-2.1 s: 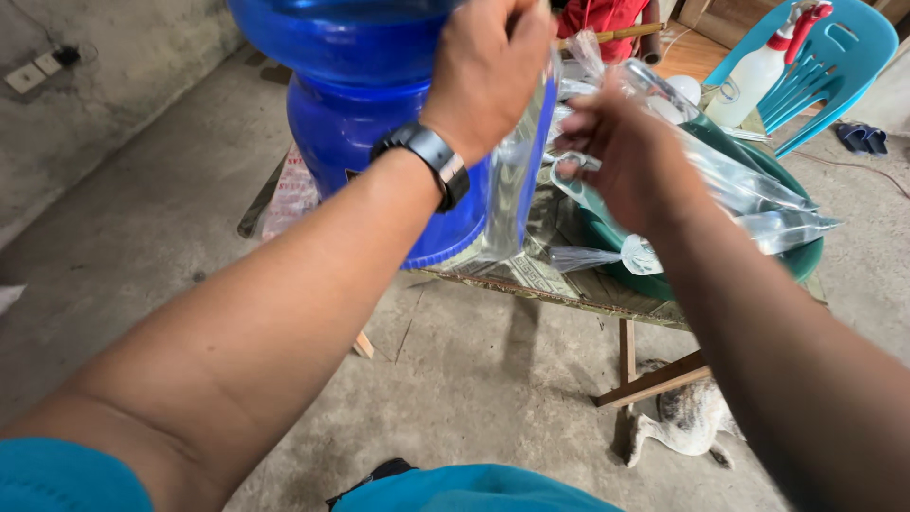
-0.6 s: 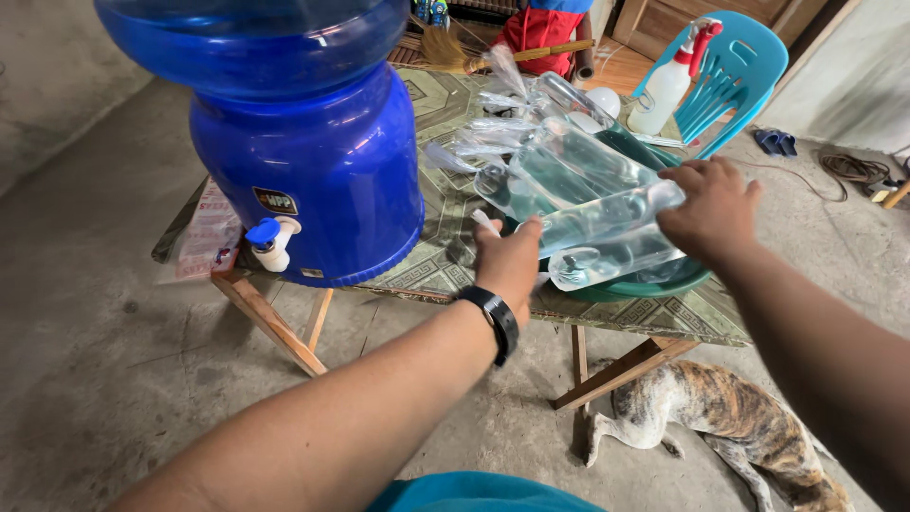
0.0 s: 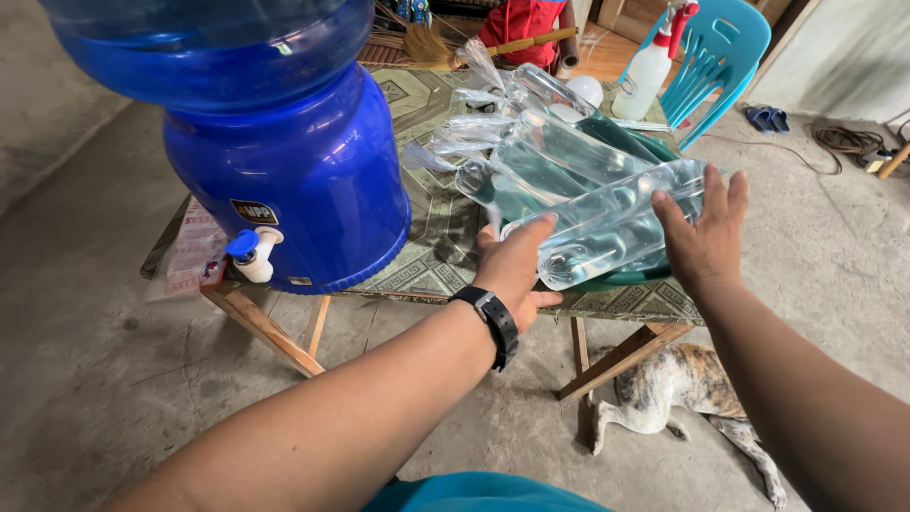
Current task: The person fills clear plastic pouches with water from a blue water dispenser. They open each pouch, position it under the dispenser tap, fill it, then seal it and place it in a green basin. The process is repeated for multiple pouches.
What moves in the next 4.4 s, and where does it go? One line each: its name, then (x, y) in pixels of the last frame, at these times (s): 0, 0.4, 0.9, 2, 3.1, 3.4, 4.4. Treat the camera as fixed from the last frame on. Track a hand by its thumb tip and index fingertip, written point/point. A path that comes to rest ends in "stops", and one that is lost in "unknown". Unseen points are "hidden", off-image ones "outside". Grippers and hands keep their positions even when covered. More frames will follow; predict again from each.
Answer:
water-filled clear plastic pouch: (604, 208) (627, 205) (608, 204) (560, 233) stops
clear plastic pouch: hidden hidden hidden hidden (62, 335) outside (173, 491)
pink-labelled pack of plastic pouches: (195, 249) (195, 249) (195, 249) (167, 248) (135, 252) (137, 241) (77, 259)
left hand: (546, 222)/(499, 226) (549, 194)/(521, 220) (499, 205)/(496, 219) (206, 324)/(215, 325) (190, 303)/(202, 308) (186, 292)/(202, 296) (211, 465)/(275, 429)
right hand: (658, 199)/(712, 168) (650, 216)/(709, 191) (633, 197)/(681, 164) (198, 336)/(231, 322) (101, 317)/(100, 317) (32, 384)/(37, 377) (259, 442)/(275, 420)

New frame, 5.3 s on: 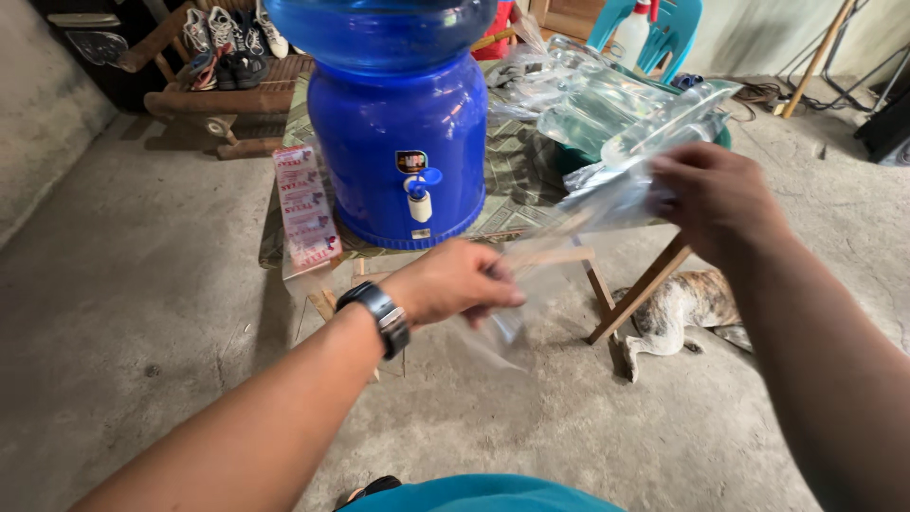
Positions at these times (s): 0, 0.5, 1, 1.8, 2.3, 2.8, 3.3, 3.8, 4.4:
clear plastic pouch: (562, 235) (547, 246) (460, 290) (421, 316) (465, 309) (469, 286) (458, 335) (453, 272) (449, 280)
left hand: (524, 296)/(508, 298) (428, 206)/(422, 205) (477, 225)/(472, 226) (455, 225)/(448, 239) (467, 227)/(460, 236) (472, 260)/(449, 257) (452, 265)/(438, 274) (441, 243)/(433, 256) (440, 264)/(431, 263)
right hand: (662, 161)/(658, 164) (685, 278)/(676, 279) (495, 230)/(485, 209) (461, 246)/(458, 237) (474, 237)/(468, 225) (464, 242)/(465, 252) (467, 253)/(475, 256) (469, 274)/(453, 258) (450, 267)/(448, 271)

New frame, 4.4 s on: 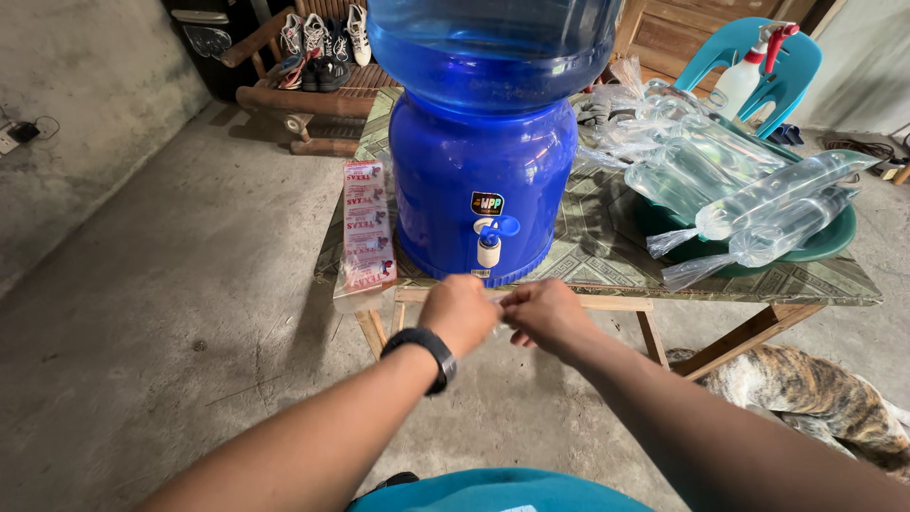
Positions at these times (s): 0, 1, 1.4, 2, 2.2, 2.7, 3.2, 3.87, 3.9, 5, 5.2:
clear plastic pouch: (500, 324) (463, 325) (469, 320) (482, 317) (484, 317) (523, 329) (486, 318) (505, 313) (505, 313) (496, 312) (485, 309)
blue dispenser tap lever: (503, 228) (503, 228) (503, 228) (508, 213) (509, 216) (511, 224) (516, 224) (480, 218) stops
left hand: (495, 307)/(485, 303) (480, 231)/(478, 239) (481, 231)/(482, 226) (515, 217)/(497, 222) (505, 209)/(496, 220) (493, 259)/(485, 252) (510, 231)/(513, 220) (486, 217)/(482, 228) (488, 222)/(478, 228) (476, 236)/(475, 236) (478, 234)/(478, 236)
right hand: (504, 311)/(501, 314) (510, 237)/(510, 228) (506, 230)/(511, 228) (517, 230)/(518, 228) (512, 233)/(517, 227) (510, 228)/(516, 226) (518, 230)/(517, 227) (511, 232)/(516, 225) (511, 231)/(515, 225) (515, 232)/(518, 226) (515, 237)/(518, 231)

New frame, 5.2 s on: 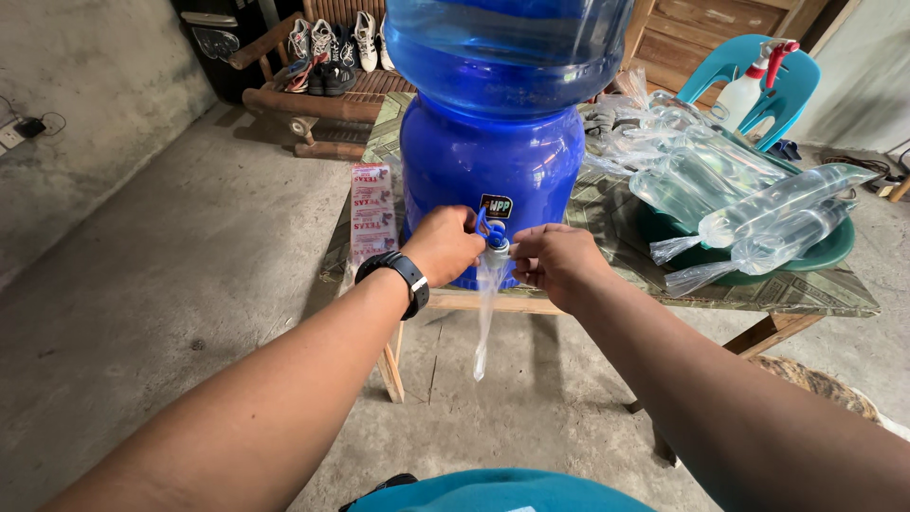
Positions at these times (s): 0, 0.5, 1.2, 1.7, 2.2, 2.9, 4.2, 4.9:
left hand: (482, 239)/(482, 240) (485, 238)/(485, 241) (484, 238)/(482, 241) (483, 239)/(484, 233) (485, 237)/(485, 222) (486, 239)/(485, 225) (498, 253)/(485, 224) (498, 252)/(488, 224)

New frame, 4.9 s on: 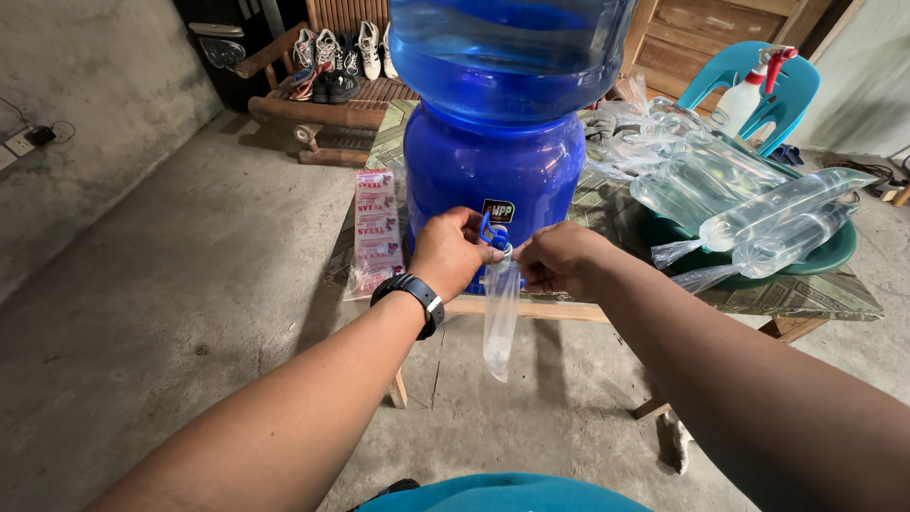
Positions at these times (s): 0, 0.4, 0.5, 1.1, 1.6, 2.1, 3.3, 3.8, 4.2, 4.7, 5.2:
left hand: (499, 256)/(490, 228) (508, 237)/(492, 226) (505, 220)/(488, 230) (494, 203)/(493, 225) (489, 201)/(490, 225) (491, 202)/(492, 227) (491, 205)/(490, 227) stops
right hand: (515, 254)/(519, 257) (514, 234)/(518, 237) (513, 234)/(517, 236) (512, 226)/(516, 230) (510, 229)/(515, 230) (513, 230)/(515, 232) (512, 233)/(519, 234) stops

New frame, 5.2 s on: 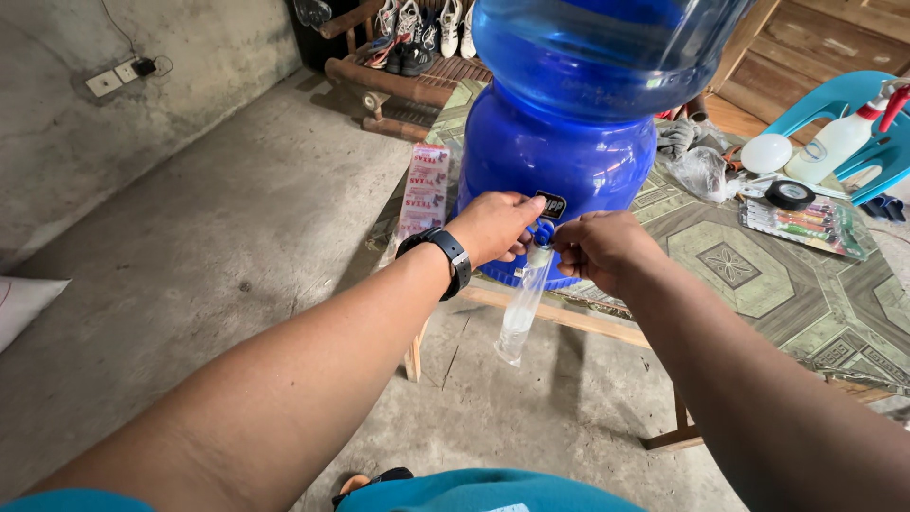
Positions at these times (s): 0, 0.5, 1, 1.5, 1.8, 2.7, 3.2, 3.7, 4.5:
left hand: (543, 200)/(544, 218) (543, 200)/(544, 218) (541, 199)/(544, 217) (542, 200)/(543, 218) (542, 200)/(543, 219) (540, 201)/(541, 219) (510, 148)/(533, 215) (484, 139)/(536, 211) (545, 204)/(549, 207)

